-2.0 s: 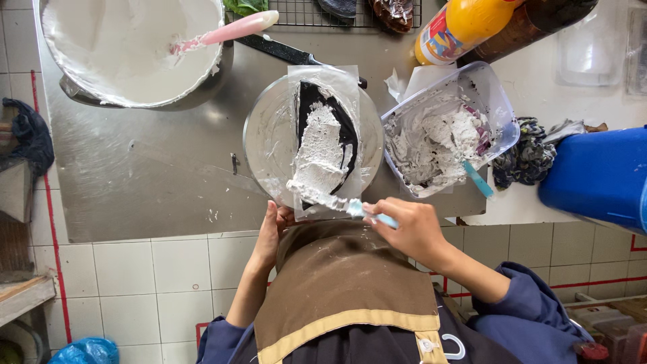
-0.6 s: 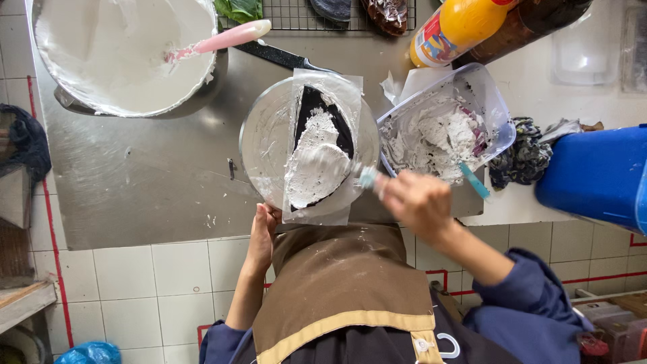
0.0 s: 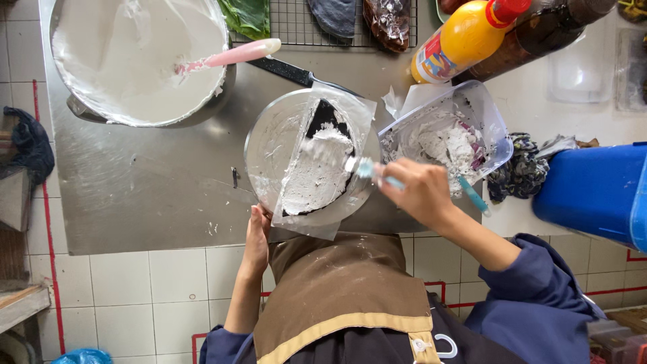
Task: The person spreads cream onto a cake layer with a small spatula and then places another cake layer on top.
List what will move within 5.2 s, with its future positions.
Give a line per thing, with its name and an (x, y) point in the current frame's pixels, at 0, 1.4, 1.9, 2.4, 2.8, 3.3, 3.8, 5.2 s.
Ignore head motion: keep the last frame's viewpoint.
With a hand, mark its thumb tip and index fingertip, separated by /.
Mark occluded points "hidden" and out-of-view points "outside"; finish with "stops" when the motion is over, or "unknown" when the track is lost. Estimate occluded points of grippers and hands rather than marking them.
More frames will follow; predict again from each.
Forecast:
small offset spatula with light blue handle: (359, 167) (365, 151) (371, 147) (383, 136) (371, 149) (338, 181) (368, 165) (359, 200)
left hand: (252, 205)/(279, 195) (242, 189)/(268, 182) (243, 191)/(267, 183) (244, 192)/(269, 188) (244, 192)/(270, 189) (244, 193)/(271, 190) (244, 192)/(266, 183) (239, 203)/(274, 199)
right hand: (378, 175)/(382, 171) (384, 164)/(386, 156) (391, 168)/(393, 162) (400, 148)/(410, 141) (389, 168)/(395, 160) (361, 199)/(362, 189) (382, 188)/(387, 185) (385, 205)/(392, 202)

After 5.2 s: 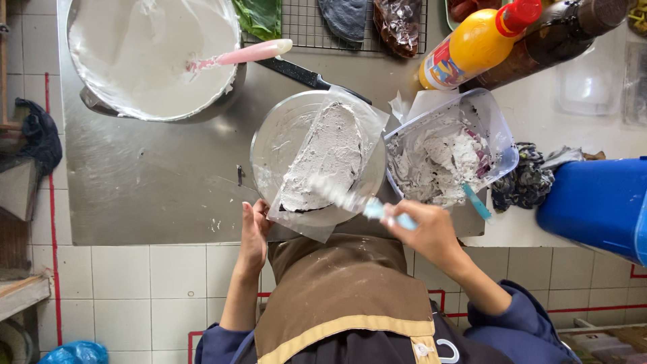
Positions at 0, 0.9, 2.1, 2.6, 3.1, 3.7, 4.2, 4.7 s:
small offset spatula with light blue handle: (364, 205) (349, 186) (363, 159) (370, 133) (377, 138) (352, 177) (376, 158) (372, 153)
right hand: (389, 211)/(397, 208) (368, 209)/(371, 198) (378, 179)/(383, 171) (391, 150)/(398, 144) (392, 159)/(402, 155) (366, 192)/(375, 185) (397, 178)/(405, 178) (393, 171)/(402, 170)

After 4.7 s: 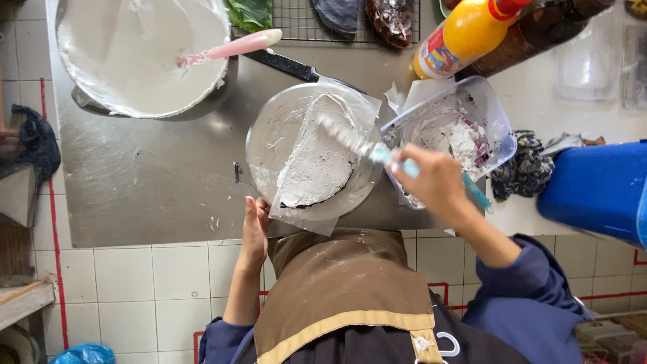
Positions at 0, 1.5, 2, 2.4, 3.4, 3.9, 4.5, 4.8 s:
small offset spatula with light blue handle: (368, 148) (316, 83) (287, 75) (295, 85) (281, 163) (272, 205) (338, 164) (394, 156)
round metal cake turntable: (315, 152) (318, 144) (313, 135) (312, 134) (311, 137) (313, 136) (323, 138) (323, 141)
half-round frosted cake layer on parchment: (321, 154) (326, 141) (318, 137) (316, 139) (316, 166) (316, 182) (326, 143) (324, 148)
left hand: (246, 197)/(277, 190) (270, 203)/(308, 193) (265, 202)/(298, 185) (259, 200)/(289, 180) (249, 195)/(280, 174) (246, 197)/(278, 172) (227, 196)/(267, 170) (226, 197)/(268, 170)
right hand: (390, 165)/(399, 165) (357, 64)/(343, 65) (319, 53)/(315, 53) (319, 61)/(313, 59) (294, 134)/(292, 133) (281, 165)/(278, 161) (382, 157)/(358, 144) (429, 164)/(417, 148)

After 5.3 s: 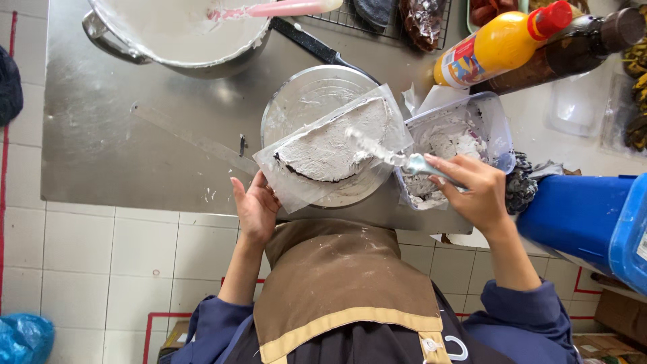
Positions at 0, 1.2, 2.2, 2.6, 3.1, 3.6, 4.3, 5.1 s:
small offset spatula with light blue handle: (400, 160) hidden hidden hidden (327, 182) (409, 156) (349, 118) (347, 149)
round metal cake turntable: (332, 135) (324, 125) (326, 122) (325, 124) (327, 128) (329, 131) (324, 132) (327, 137)
half-round frosted cake layer on parchment: (337, 143) (328, 134) (341, 129) (338, 133) (325, 137) stops
left hand: (229, 177)/(275, 161) (225, 172)/(270, 148) (217, 168)/(263, 143) (212, 165)/(259, 139) (215, 167)/(255, 141) (219, 175)/(268, 155) (229, 169)/(269, 147) (224, 152)/(266, 132)
right hand: (431, 178)/(429, 154) (335, 159)/(348, 159) (306, 149)/(312, 152) (317, 173)/(334, 173) (382, 178)/(391, 175) (448, 164)/(435, 145) (381, 127)/(370, 115) (379, 152)/(368, 138)

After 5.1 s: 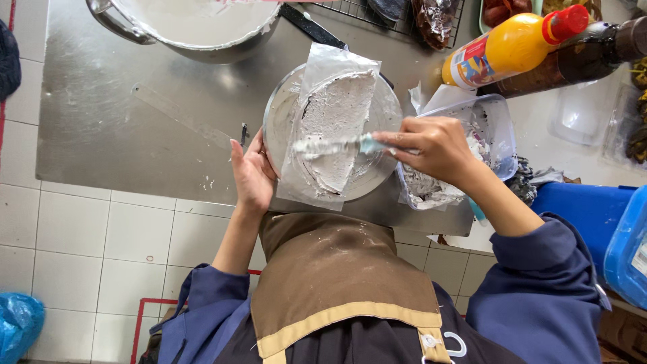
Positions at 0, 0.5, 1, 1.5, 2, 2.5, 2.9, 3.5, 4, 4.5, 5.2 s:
small offset spatula with light blue handle: (354, 145) (356, 129) (373, 110) (354, 141) (357, 147) (354, 157) (347, 173) (367, 144) (293, 121) hidden hidden
round metal cake turntable: (334, 131) (332, 132) (333, 134) (333, 135) (335, 135) (334, 133) (334, 133) (333, 132) (335, 122) (330, 116) (331, 110)
half-round frosted cake layer on parchment: (335, 129) (335, 131) (333, 133) (332, 132) (334, 132) (334, 132) (335, 129) (335, 132) (319, 145) (294, 141) (298, 108)
left hand: (229, 140)/(272, 123) (230, 131)/(264, 113) (236, 141)/(264, 122) (239, 147)/(262, 127) (238, 148)/(264, 126) (235, 143)/(263, 121) (234, 138)/(263, 117) (237, 129)/(262, 111) (225, 135)/(271, 126) (224, 143)/(274, 132) (224, 141)/(274, 131)
right hand: (386, 149)/(375, 134) (386, 141)/(377, 128) (391, 140)/(391, 119) (382, 157)/(381, 139) (384, 162)/(384, 145) (381, 171)/(380, 156) (380, 183)/(371, 166) (399, 160)/(389, 138) (335, 107)/(339, 108) (315, 107)/(317, 105) (329, 190)/(335, 191)

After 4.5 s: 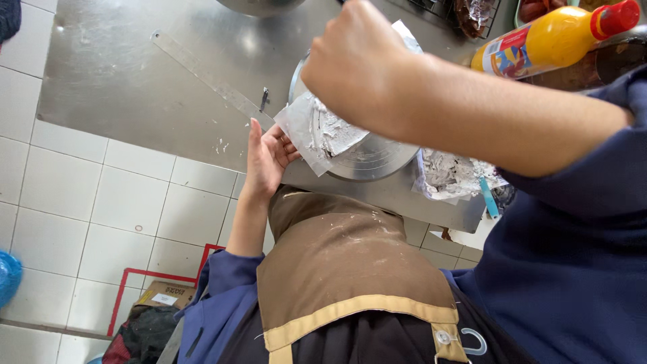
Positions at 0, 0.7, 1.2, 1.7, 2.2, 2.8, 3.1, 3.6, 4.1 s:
half-round frosted cake layer on parchment: (339, 123) (362, 87) (359, 89) (359, 89) (359, 89) (332, 138) (376, 74) (390, 69) (366, 80)
left hand: (249, 120)/(298, 116) (250, 117)/(298, 114) (252, 119)/(300, 115) (251, 120)/(300, 116) (255, 122)/(299, 119) (259, 122)/(301, 121) (262, 124)/(301, 122) (264, 126)/(302, 128) (266, 125)/(303, 129)
right hand: (358, 91)/(360, 90) (363, 179)/(371, 180) (363, 113)/(365, 116) (360, 148)/(362, 142) (369, 103)/(369, 103) (368, 111)/(364, 107) (354, 135)/(364, 134) (373, 124)/(371, 119) (376, 180)/(387, 177)

